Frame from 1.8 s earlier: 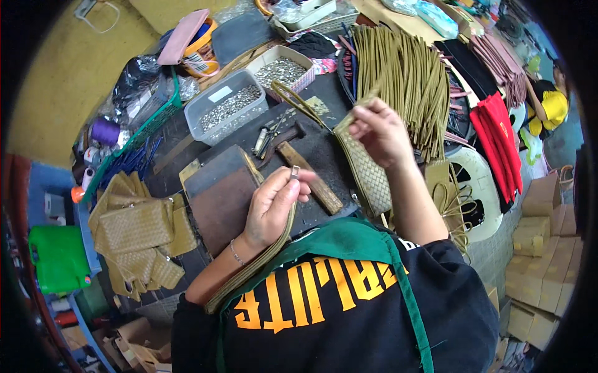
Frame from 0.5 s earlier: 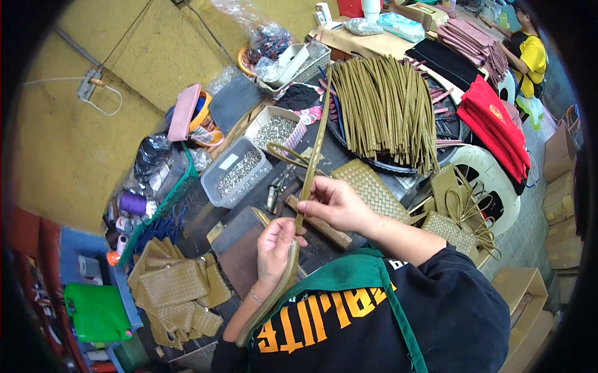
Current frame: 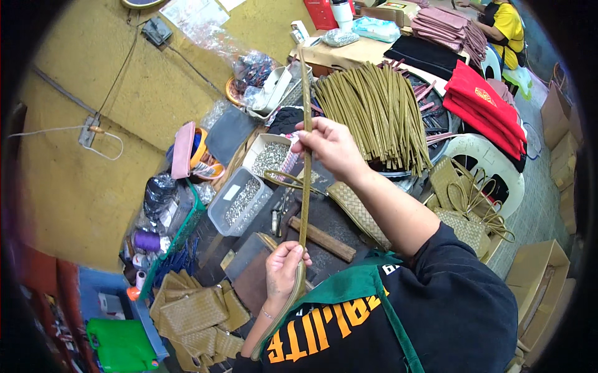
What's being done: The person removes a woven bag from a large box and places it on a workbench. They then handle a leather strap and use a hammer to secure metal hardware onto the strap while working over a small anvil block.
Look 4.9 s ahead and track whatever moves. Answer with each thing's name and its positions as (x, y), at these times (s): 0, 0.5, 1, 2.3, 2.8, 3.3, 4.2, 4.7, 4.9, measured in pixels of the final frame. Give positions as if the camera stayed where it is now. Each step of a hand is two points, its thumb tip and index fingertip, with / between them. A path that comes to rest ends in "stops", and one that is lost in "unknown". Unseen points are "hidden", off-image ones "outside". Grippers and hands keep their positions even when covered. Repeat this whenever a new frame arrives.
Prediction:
olive woven pouch: (285, 308) (285, 303) (285, 306) (286, 316) (280, 319) (282, 321) (279, 321) (273, 320) (273, 319)
olive leather strap: (307, 154) (314, 153) (314, 145) (307, 173) (328, 172) (312, 186) (273, 216) (265, 212) (266, 215)
left hand: (298, 247)/(304, 247) (297, 247)/(302, 248) (299, 248)/(304, 244) (307, 248)/(313, 245) (304, 263)/(313, 260) (311, 263)/(315, 263) (284, 258)/(289, 262) (280, 256)/(281, 260) (279, 254)/(281, 258)
right hand: (300, 134)/(296, 131) (311, 121)/(311, 123) (316, 123)/(309, 110) (304, 209)/(305, 208) (310, 219)/(307, 198) (307, 242)/(301, 220) (272, 148)/(276, 144) (288, 155)/(288, 151) (282, 149)/(282, 145)

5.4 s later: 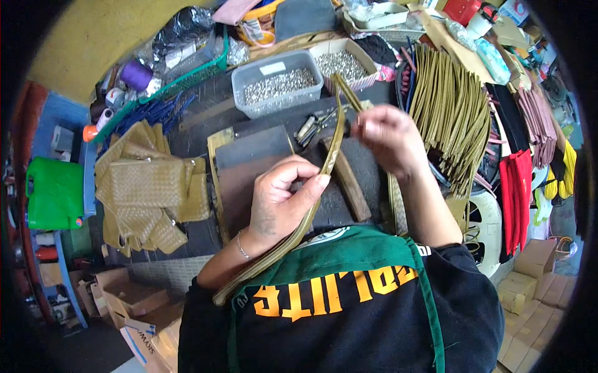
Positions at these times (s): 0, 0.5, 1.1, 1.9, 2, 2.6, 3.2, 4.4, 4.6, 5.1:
olive woven pouch: (268, 259) (276, 274) (274, 279) (269, 291) (266, 291) (274, 277) (273, 276) (269, 281) (266, 280) (263, 278)
olive leather strap: (339, 129) (361, 142) (381, 144) (400, 146) (411, 153) (473, 222) (465, 239) (446, 164) (442, 195) (436, 159)
left hand: (322, 181)/(318, 182) (339, 196)/(335, 191) (347, 205)/(343, 194) (357, 238)/(352, 234) (356, 237)/(352, 232) (333, 218)/(338, 208) (332, 212)/(332, 204) (344, 216)/(336, 209) (345, 214)/(340, 208) (348, 218)/(344, 206)
right hand: (364, 121)/(360, 114) (353, 195)/(353, 187) (355, 193)/(367, 178) (387, 86)/(385, 76) (391, 87)/(387, 77) (375, 199)/(385, 182) (368, 210)/(377, 193) (356, 210)/(372, 177) (341, 115)/(332, 102) (304, 90)/(307, 88)

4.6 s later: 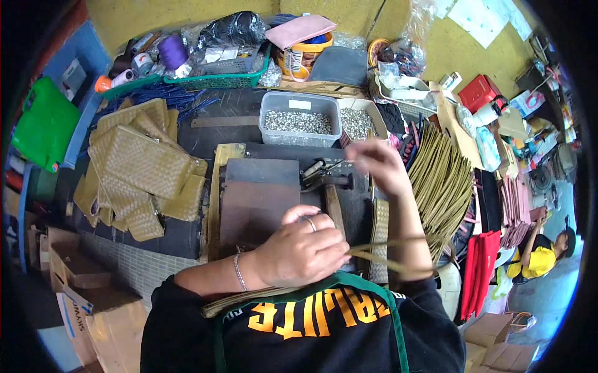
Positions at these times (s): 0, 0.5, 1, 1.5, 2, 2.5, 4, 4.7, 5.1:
olive woven pouch: (254, 297) (249, 296) (248, 299) (267, 295) (268, 299) (268, 297) stops
olive leather strap: (425, 254) (427, 225) (428, 265) (426, 284) (412, 305) (407, 314) (412, 301) (411, 276) (414, 314)
small silver rivet cap: hidden hidden hidden (341, 240) (344, 255) (346, 258) hidden hidden hidden
left hand: (341, 254)/(338, 249) (343, 259)/(343, 248) (338, 266)/(341, 255) (333, 261)/(343, 251) (327, 265)/(340, 256) (328, 266)/(341, 254) (334, 255)/(342, 244) (330, 258)/(341, 250) (329, 276)/(340, 271)
right hand: (355, 170)/(350, 156) (315, 133)/(318, 132) (313, 118)/(314, 118) (344, 243)/(341, 238) (347, 259)/(343, 251) (348, 261)/(352, 255) (340, 253)/(357, 248) (341, 254)/(351, 241) (369, 213)/(360, 199)

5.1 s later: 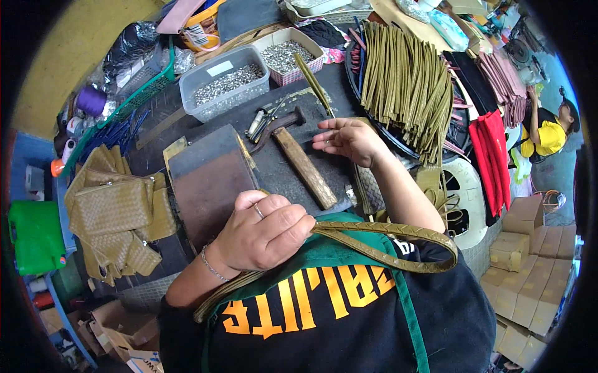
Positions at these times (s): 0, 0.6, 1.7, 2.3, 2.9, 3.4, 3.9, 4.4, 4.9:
olive woven pouch: (235, 283) (233, 286) (233, 286) (232, 285) (233, 285) (235, 284) (230, 290) (251, 271) (243, 267)
olive leather strap: (425, 244) (430, 243) (421, 268) (420, 268) (411, 283) (436, 243) (433, 151) (395, 85) (365, 114)
left hand: (302, 232)/(310, 221) (299, 233)/(308, 221) (292, 230)/(307, 222) (290, 228)/(304, 218) (293, 235)/(304, 224) (295, 220)/(298, 209) (317, 227)/(305, 161) (294, 185)/(294, 176) (283, 168)/(290, 178)
right hand: (337, 137)/(322, 127) (325, 147)/(321, 145) (324, 214)/(316, 206) (314, 219)/(308, 210) (322, 227)/(313, 220) (313, 228)/(307, 212) (302, 209)/(298, 190) (305, 192)/(300, 163) (307, 168)/(299, 150)

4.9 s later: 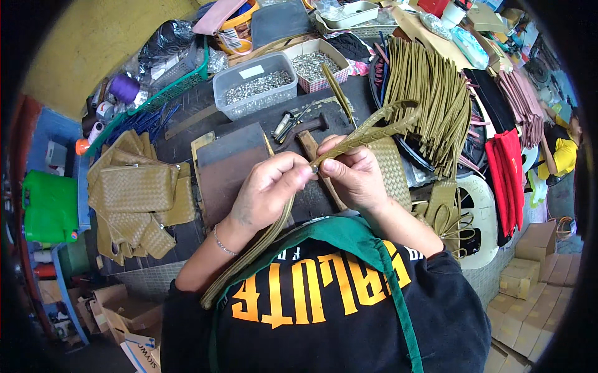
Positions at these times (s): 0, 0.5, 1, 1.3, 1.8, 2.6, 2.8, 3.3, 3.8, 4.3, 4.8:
olive woven pouch: (257, 250) (304, 237) (427, 186) (385, 164) stops
olive leather strap: (383, 123) (429, 49) (350, 72) (315, 87) stops
olive woven pouch: (136, 189) (136, 189) (136, 189) (144, 182) (197, 135) (269, 161) (283, 172) (280, 185) (262, 193) (288, 224) (285, 226)
olive leather strap: hidden hidden hidden hidden hidden hidden hidden hidden hidden (412, 104) (400, 95)
left hand: (304, 163)/(310, 175) (398, 131)/(395, 120) (138, 169)/(129, 169) (129, 193)/(122, 210) (162, 135)/(149, 114) (262, 218)/(265, 191) (257, 250)/(267, 201) (292, 95)/(313, 86) (286, 103)/(286, 127) (343, 145)/(340, 160) (341, 150)/(341, 162)
right hand: (326, 166)/(320, 149) (421, 107)/(390, 90) (424, 78)/(420, 88) (356, 109)/(363, 91) (282, 152)/(273, 101) (303, 88)/(304, 90) (297, 90)/(296, 92) (307, 79)/(311, 77) (424, 115)/(434, 119) (423, 97)/(420, 96) (387, 114)/(387, 110)

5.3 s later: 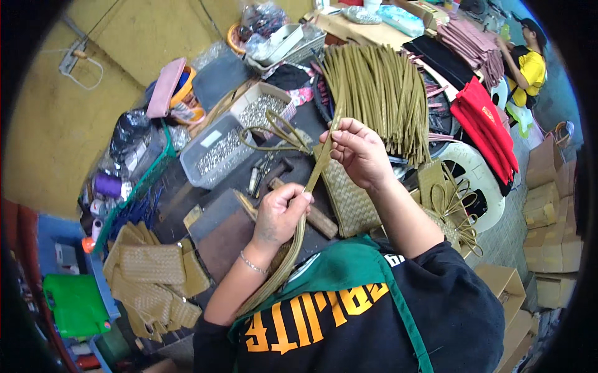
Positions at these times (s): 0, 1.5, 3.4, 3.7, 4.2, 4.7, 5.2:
olive leather strap: (329, 142) (335, 130) (331, 136) (329, 136) (343, 127) (342, 127) (342, 134)
left hand: (307, 196)/(309, 202) (334, 212)/(329, 214) (323, 206)/(327, 212) (322, 207)/(322, 213) (329, 213)/(327, 209) (329, 210)/(324, 210) (329, 210)/(318, 210)
right hand: (338, 131)/(336, 125) (329, 108)/(334, 104) (340, 116)/(336, 110) (340, 113)/(338, 106) (345, 107)/(338, 97) (342, 106)/(339, 96) (355, 101)/(348, 97)

